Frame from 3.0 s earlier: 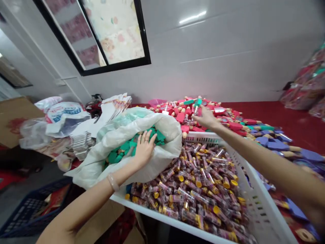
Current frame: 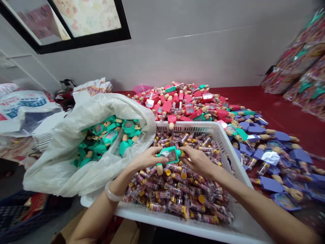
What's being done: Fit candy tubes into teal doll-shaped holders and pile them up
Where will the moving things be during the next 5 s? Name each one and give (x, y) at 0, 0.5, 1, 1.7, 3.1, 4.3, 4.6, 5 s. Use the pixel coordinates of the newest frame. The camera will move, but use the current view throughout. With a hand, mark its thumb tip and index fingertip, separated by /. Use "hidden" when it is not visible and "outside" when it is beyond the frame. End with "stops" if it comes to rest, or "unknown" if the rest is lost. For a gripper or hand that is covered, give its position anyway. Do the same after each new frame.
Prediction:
teal doll-shaped holder: (169, 155) (169, 169) (167, 187) (175, 208) (174, 111) hidden hidden hidden
teal doll-shaped holder: (159, 165) (159, 158) (159, 158) (159, 158) (159, 158) (168, 154) (167, 161) (165, 171)
candy tube with yellow cap: (184, 154) (182, 170) (182, 190) (196, 206) (188, 116) hidden hidden hidden
candy tube with yellow cap: hidden hidden hidden hidden hidden (180, 149) (181, 158) (180, 168)
left hand: (169, 161)/(169, 158) (169, 173)/(159, 173) unknown
right hand: (182, 158)/(177, 152) (179, 173)/(179, 168) (180, 189)/(180, 188) (194, 198)/(195, 202) (182, 124)/(186, 121) (181, 155)/(177, 148) (178, 161)/(175, 155) (176, 173)/(179, 168)

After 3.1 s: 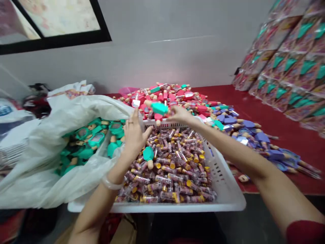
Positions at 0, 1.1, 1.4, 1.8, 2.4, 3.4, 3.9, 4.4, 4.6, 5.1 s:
teal doll-shaped holder: (148, 155) (155, 146) (154, 152) (153, 159) (162, 158) (166, 83) stops
teal doll-shaped holder: hidden hidden hidden hidden hidden hidden (130, 135) (150, 143) (153, 143) (155, 144)
candy tube with yellow cap: hidden (167, 142) (168, 150) (167, 158) (172, 156) hidden hidden hidden hidden hidden
candy tube with yellow cap: hidden hidden hidden hidden hidden hidden (169, 143) (164, 151) (165, 149) (165, 152)
left hand: (151, 129)/(144, 113) (157, 149)/(158, 145) (158, 153)/(158, 152) (157, 162)/(159, 160) (165, 167)/(164, 162) (129, 143)/(124, 137) (114, 121)/(119, 128) (142, 128)/(141, 135) (146, 129)/(144, 136) (147, 129)/(146, 136)
right hand: (167, 119)/(170, 116) (168, 148)/(164, 141) (165, 152)/(162, 148) (164, 163)/(166, 159) (174, 155)/(173, 156) (163, 140)/(163, 141) (166, 147)/(166, 144) (160, 152)/(160, 146) (162, 150)/(163, 145) (162, 153)/(164, 150)

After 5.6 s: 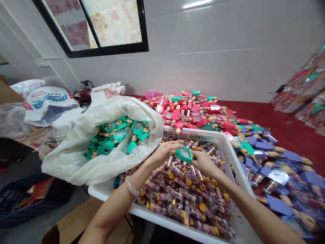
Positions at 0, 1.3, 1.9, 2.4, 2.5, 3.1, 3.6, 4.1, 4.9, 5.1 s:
teal doll-shaped holder: (184, 155) (174, 146) hidden hidden hidden hidden hidden hidden hidden hidden
teal doll-shaped holder: hidden hidden hidden (168, 143) (169, 144) (170, 149) (172, 151) (179, 155) (193, 90) (195, 89)
candy tube with yellow cap: hidden hidden hidden (182, 158) (181, 160) (180, 156) (181, 161) (187, 167) (189, 102) (187, 87)
left hand: (179, 146)/(180, 147) (169, 152)/(165, 142) (140, 139)/(139, 134) (166, 133)/(165, 134) (167, 134)/(166, 134) (167, 139)/(167, 139) (170, 141)/(171, 142) (178, 144)/(176, 145) (146, 135)/(142, 126) (141, 132)/(144, 125)
right hand: (188, 160)/(188, 161) (185, 145)/(188, 145) (165, 152)/(168, 156) (182, 164)/(181, 156) (181, 164)/(180, 155) (184, 163)/(180, 153) (181, 161)/(181, 167) (178, 169)/(186, 176) (186, 119)/(188, 116) (186, 142)/(185, 143)

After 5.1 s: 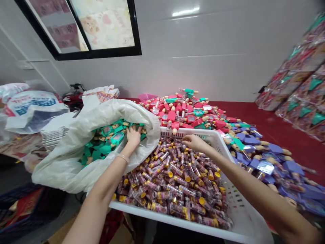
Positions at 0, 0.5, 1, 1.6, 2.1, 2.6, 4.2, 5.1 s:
teal doll-shaped holder: hidden (158, 137) (171, 145) (173, 151) (176, 151) (177, 153) hidden hidden
teal doll-shaped holder: hidden hidden hidden hidden hidden hidden (136, 139) (171, 155)
candy tube with yellow cap: hidden (185, 145) (184, 155) (186, 159) (186, 159) (185, 162) hidden hidden
left hand: (139, 135)/(142, 128) (157, 130)/(158, 128) (168, 136)/(167, 137) (170, 141)/(169, 142) (169, 135)/(174, 138) (172, 136)/(177, 146) (146, 142)/(141, 138) (176, 156)/(177, 153)
right hand: (184, 142)/(182, 143) (186, 149)/(185, 146) (181, 157)/(180, 150) (182, 158)/(180, 156) (179, 163)/(184, 165) (180, 168)/(185, 168) unknown

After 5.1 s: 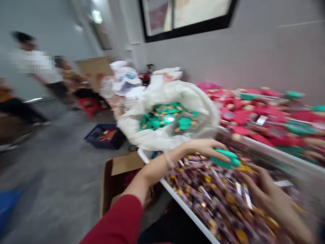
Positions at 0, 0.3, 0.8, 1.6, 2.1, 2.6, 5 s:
teal doll-shaped holder: (225, 159) (221, 165) (219, 180) (229, 229) outside (228, 222) (247, 99)
candy tube with yellow cap: (247, 170) (239, 180) (235, 195) outside outside (248, 241) hidden
left hand: (233, 164)/(234, 162) (228, 168)/(224, 168) (229, 186)/(223, 185) (237, 238)/(228, 230) outside (223, 243)/(216, 233) (220, 121)/(223, 117)
right hand: (239, 175)/(236, 166) (231, 180)/(229, 171) (231, 196)/(229, 191) outside/(238, 241) outside (253, 238)/(253, 240) (275, 162)/(273, 154)

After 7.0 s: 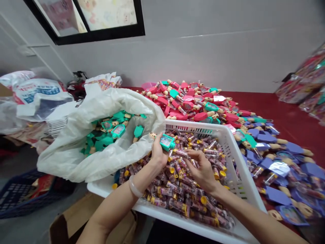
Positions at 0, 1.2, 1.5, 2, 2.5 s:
teal doll-shaped holder: (167, 142) (169, 145) (169, 146) (171, 146) (181, 157)
candy tube with yellow cap: (181, 153) (184, 155) (182, 154) (185, 154) (193, 159)
left hand: (162, 133)/(166, 134) (166, 137)/(165, 137) (168, 137)/(166, 141) (169, 138)/(168, 141) (174, 163)/(177, 153)
right hand: (187, 159)/(188, 155) (186, 162)/(182, 149) (184, 162)/(180, 150) (185, 161)/(182, 152) (194, 158)/(194, 157)

